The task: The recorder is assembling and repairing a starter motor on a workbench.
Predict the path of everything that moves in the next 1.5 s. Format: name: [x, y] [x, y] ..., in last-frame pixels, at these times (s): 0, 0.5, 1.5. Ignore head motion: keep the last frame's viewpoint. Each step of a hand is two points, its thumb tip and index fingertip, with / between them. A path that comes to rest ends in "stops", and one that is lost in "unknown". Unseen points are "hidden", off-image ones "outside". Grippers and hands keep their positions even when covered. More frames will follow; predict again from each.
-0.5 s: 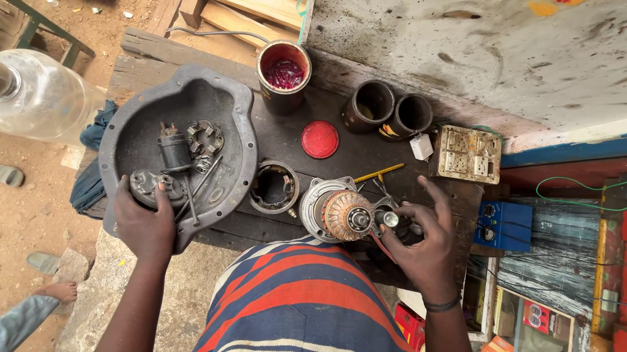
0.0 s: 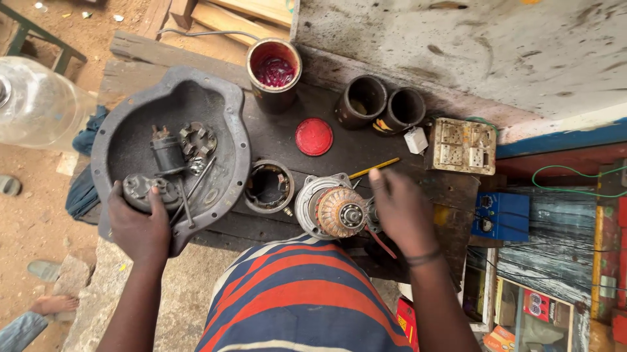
right hand: [373, 175]/[379, 187] [384, 177]/[379, 193] [386, 230]/[390, 212]

